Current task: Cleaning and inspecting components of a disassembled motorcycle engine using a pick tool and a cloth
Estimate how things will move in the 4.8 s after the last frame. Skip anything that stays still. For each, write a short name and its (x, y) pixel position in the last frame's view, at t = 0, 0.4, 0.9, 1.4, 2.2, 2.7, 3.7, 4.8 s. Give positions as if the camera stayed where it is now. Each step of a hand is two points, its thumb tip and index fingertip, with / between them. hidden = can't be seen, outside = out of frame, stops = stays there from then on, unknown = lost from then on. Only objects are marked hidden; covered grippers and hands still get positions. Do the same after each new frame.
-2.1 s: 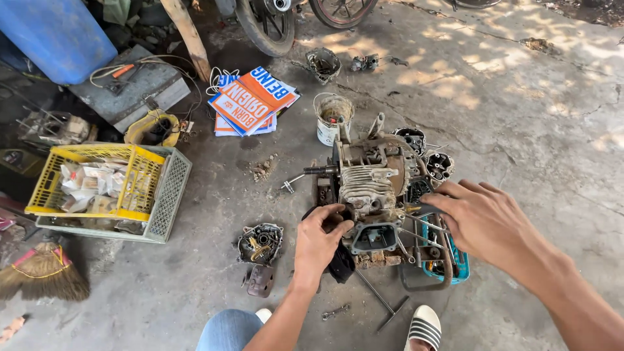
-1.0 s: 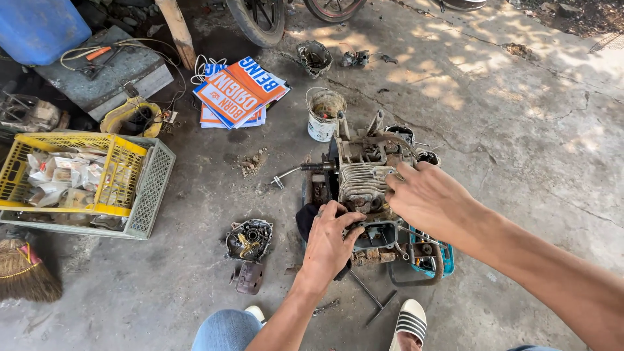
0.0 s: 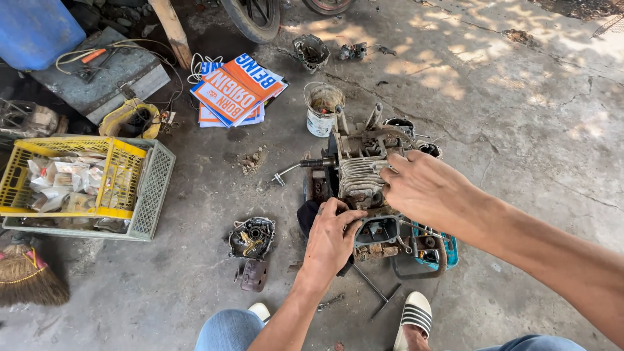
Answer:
scraper with black and yellow handle: (381, 209) (388, 199) (384, 198) (389, 208) (395, 213) (387, 214) (463, 244) (449, 214)
left hand: (360, 221)/(367, 216) (359, 221)/(366, 216) (362, 221)/(368, 215) (361, 226)/(362, 223) (359, 227)/(356, 222) (359, 222)/(359, 222) (351, 229)/(347, 214) (338, 223)/(336, 221)
right hand: (403, 187)/(411, 190) (411, 176)/(409, 182) (422, 186)/(413, 184) (432, 201)/(419, 198) (440, 207)/(421, 209) (427, 212)/(416, 217) (470, 267)/(458, 247) (433, 223)/(432, 232)

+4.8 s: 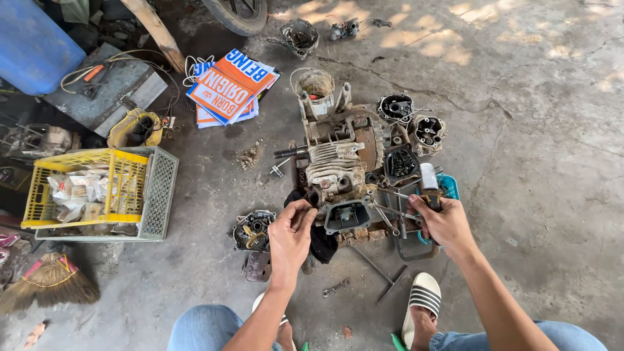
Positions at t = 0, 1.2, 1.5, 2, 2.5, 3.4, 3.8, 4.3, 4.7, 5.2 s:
black cloth: (321, 244) (321, 244) (321, 244) (293, 230) (350, 324) (392, 209) (383, 226) (375, 222) (395, 275) (405, 276)
scraper with black and yellow handle: (431, 189) (421, 232) hidden hidden hidden hidden hidden hidden hidden hidden
thin metal pick tool: (298, 216) (254, 202) (275, 216) hidden hidden hidden hidden hidden hidden hidden
left hand: (314, 211)/(312, 209) (267, 211)/(254, 195) (299, 225)/(285, 205) (282, 257)/(283, 244) (274, 290)/(260, 281) (337, 201)/(335, 199) (336, 199)/(335, 202) (337, 200)/(333, 198) (338, 203)/(332, 199) (341, 205)/(336, 200)
right hand: (415, 200)/(415, 210) (432, 247)/(431, 238) (371, 242)/(379, 231) (359, 245)/(357, 238) (335, 308)/(334, 300) (394, 209)/(384, 212) (376, 202)/(382, 201) (371, 223)/(374, 199) (381, 217)/(383, 208) (384, 214)/(379, 195)

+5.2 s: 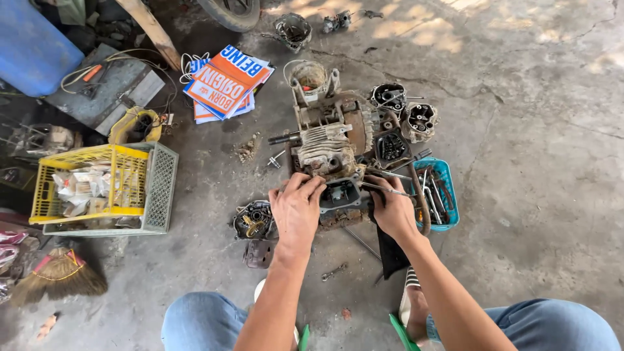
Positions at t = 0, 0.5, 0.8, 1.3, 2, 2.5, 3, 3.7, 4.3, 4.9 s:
black cloth: (390, 249) (416, 219) (333, 178) (391, 179) (396, 177) (412, 183) (397, 187) (383, 182) (376, 149) (347, 156)
left hand: (329, 186)/(325, 182) (328, 184)/(325, 184) (333, 186)/(327, 186) (324, 181)/(323, 184) (329, 187)/(327, 188) (328, 188)/(326, 188) (324, 183)/(324, 187) (326, 185)/(325, 182) (323, 192)/(322, 185) (309, 191)/(308, 187)
right hand: (372, 196)/(367, 178) (406, 204)/(397, 185) (349, 170)/(329, 165) (398, 153)/(381, 149) (374, 159)/(361, 142) (391, 158)/(384, 161) (370, 166)/(358, 164) (367, 163)/(370, 158) (373, 151)/(370, 139) (342, 151)/(340, 134)

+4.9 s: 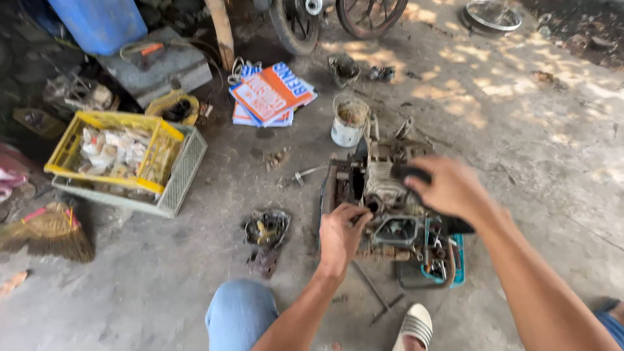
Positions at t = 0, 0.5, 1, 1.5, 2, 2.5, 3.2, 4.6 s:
black cloth: (421, 190) (428, 202) (443, 227) (433, 222) (449, 224) (464, 230) (422, 216) (397, 245)
right hand: (412, 185)/(410, 171) (414, 183)/(419, 172) (427, 202)/(409, 197) (415, 206)/(412, 188) (427, 202)/(408, 201) (462, 216)/(445, 202) (421, 219)/(417, 214) (420, 210)/(418, 212)

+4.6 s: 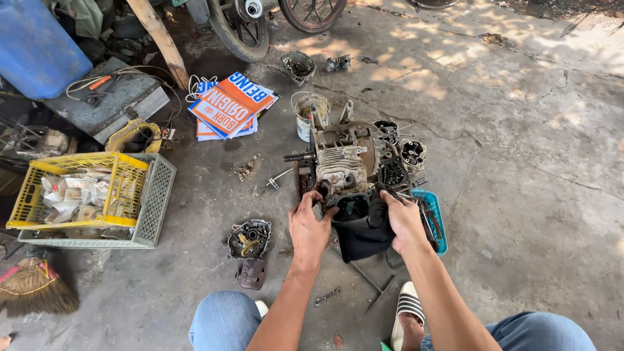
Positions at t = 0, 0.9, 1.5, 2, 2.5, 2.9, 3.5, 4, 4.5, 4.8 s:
black cloth: (367, 232) (399, 277) (372, 233) (348, 290) (369, 285) (343, 229) (373, 285) (369, 219) (347, 270) (344, 285)
left hand: (337, 208)/(320, 199) (338, 209)/(319, 199) (327, 203)/(323, 198) (323, 202)/(321, 196) (325, 205)/(322, 198) (326, 203)/(324, 198) (324, 205)/(322, 199) (325, 199)/(322, 199) (325, 204)/(323, 199) (325, 204)/(322, 198)
right hand: (382, 194)/(382, 196) (392, 239)/(394, 239) (367, 239)/(372, 219) (345, 248)/(345, 228) (365, 263)/(363, 235) (341, 249)/(347, 216) (373, 265)/(382, 256) (365, 238)/(368, 216) (350, 251)/(363, 220) (348, 255)/(350, 220)

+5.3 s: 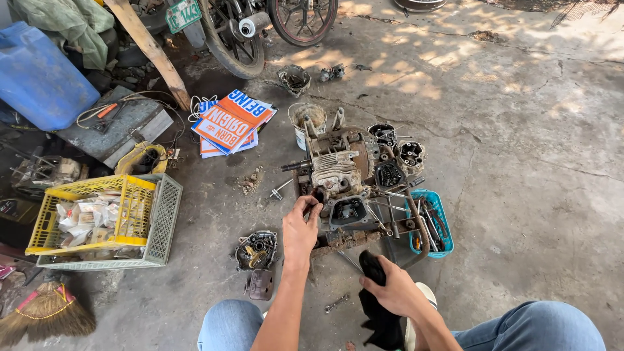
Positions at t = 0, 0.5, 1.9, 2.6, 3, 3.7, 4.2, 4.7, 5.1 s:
black cloth: (378, 302) (365, 303) (371, 281) (392, 182) (337, 189) (362, 179) (387, 196) (375, 189) (380, 183)
left hand: (319, 208)/(316, 203) (362, 285)/(363, 269) (375, 282)/(364, 251) (329, 212)/(319, 203) (326, 208)/(327, 202) (324, 208)/(329, 201) (326, 203)/(327, 199) stops
right hand: (366, 283)/(370, 266) (377, 307)/(369, 274) (373, 274)/(373, 257) (403, 197)/(385, 170) (357, 189)/(335, 181) (385, 181)/(374, 172) (379, 189)/(382, 170) (380, 195)/(367, 187) (403, 189)/(383, 181)

